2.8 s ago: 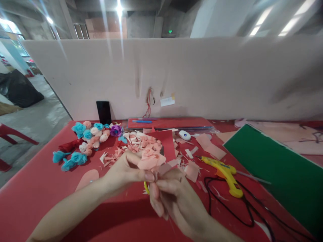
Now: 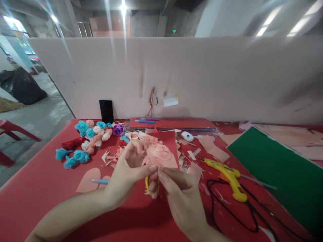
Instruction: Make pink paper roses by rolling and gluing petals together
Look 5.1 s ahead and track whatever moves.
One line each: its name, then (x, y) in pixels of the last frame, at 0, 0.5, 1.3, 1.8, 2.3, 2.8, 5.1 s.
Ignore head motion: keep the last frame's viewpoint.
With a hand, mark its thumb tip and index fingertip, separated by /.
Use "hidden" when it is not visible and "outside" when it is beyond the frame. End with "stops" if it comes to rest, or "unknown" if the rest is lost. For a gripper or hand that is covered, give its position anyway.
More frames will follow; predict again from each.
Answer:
left hand: (158, 165)/(141, 156) (155, 166)/(154, 170) (165, 170)/(160, 180) (164, 173)/(158, 183) (162, 173)/(159, 187) (159, 167)/(161, 177) (166, 176)/(154, 194)
right hand: (156, 171)/(146, 182) (157, 172)/(145, 185) (160, 171)/(149, 179) (155, 175)/(151, 191) (157, 178)/(158, 198) (157, 172)/(149, 184) (155, 180)/(158, 205)

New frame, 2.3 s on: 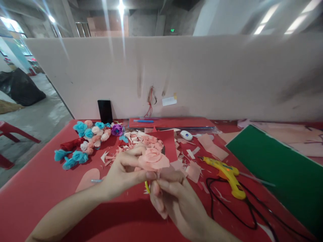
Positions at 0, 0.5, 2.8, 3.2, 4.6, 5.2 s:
left hand: (159, 172)/(157, 187) (157, 166)/(159, 176) (163, 176)/(152, 194) (160, 180)/(155, 185) (159, 170)/(156, 185) (160, 166)/(154, 180)
right hand: (155, 178)/(156, 197) (155, 172)/(147, 184) (153, 179)/(156, 204) (152, 181)/(165, 209) (155, 173)/(145, 189) (155, 170)/(152, 193)

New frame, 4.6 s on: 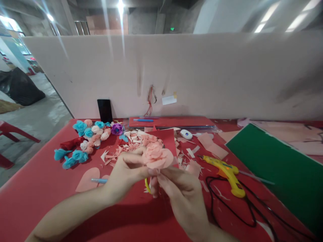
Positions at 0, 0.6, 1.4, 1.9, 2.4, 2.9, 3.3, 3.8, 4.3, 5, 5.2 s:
pink paper rose on wire stem: (158, 157) (154, 153) (153, 163) (148, 170) (150, 165) (159, 162) (157, 161) (153, 166) (154, 168) (149, 166) (149, 165)
left hand: (159, 168)/(156, 183) (160, 164)/(154, 179) (157, 180)/(157, 184) unknown
right hand: (155, 172)/(145, 187) (155, 169)/(152, 192) (157, 177)/(163, 204) (152, 184)/(150, 200) (157, 177)/(146, 185) (158, 175)/(155, 199) (155, 170)/(158, 202) (156, 178)/(151, 188) (156, 180)/(153, 203) (156, 178)/(150, 191) (156, 178)/(150, 187)

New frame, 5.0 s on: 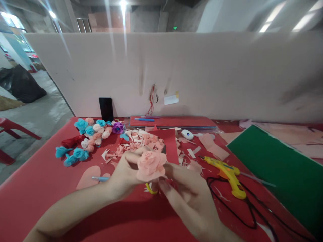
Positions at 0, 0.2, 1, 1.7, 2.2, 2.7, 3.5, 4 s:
pink paper rose on wire stem: (151, 165) (151, 165) (158, 153) (159, 147) (147, 138) (151, 140) (156, 145) (156, 152)
yellow hot glue gun: (227, 171) (227, 171) (227, 171) (227, 171) hidden hidden (237, 163) (231, 166)
left hand: (164, 178)/(155, 179) (164, 176)/(156, 174) (160, 164)/(159, 184) (157, 155)/(152, 179) (148, 147)/(145, 165) (152, 151)/(150, 160) (154, 151)/(158, 153) (155, 162)/(153, 168)
right hand: (158, 177)/(152, 190) (158, 178)/(151, 186) (157, 166)/(151, 187) (155, 160)/(146, 174) (190, 143)/(180, 150) unknown

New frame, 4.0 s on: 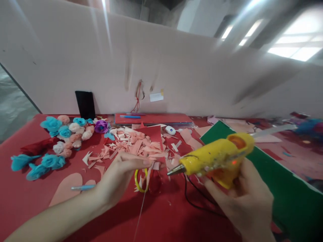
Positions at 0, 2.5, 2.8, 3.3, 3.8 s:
yellow hot glue gun: (218, 159) (222, 164) (221, 162) (221, 163) (225, 164)
left hand: (152, 164)/(152, 172) (151, 165)/(133, 191) (150, 161)/(140, 175) (149, 160)/(139, 179) (150, 159)/(141, 177)
right hand: (198, 166)/(211, 157) (197, 171)/(211, 170) (197, 167)/(215, 177) (196, 167)/(217, 181) (198, 166)/(218, 179)

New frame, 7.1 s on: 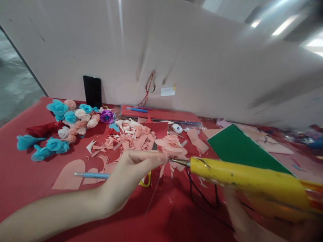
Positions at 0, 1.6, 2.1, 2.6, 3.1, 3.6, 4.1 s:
pink paper rose on wire stem: (170, 147) (168, 140) (174, 156) (174, 162) (177, 163) (175, 168) (168, 177)
left hand: (167, 155)/(177, 162) (164, 149)/(165, 167) (171, 170)/(161, 197) (174, 175)/(168, 202) (187, 180)/(176, 218) (191, 188)/(198, 186) (180, 208)/(189, 188)

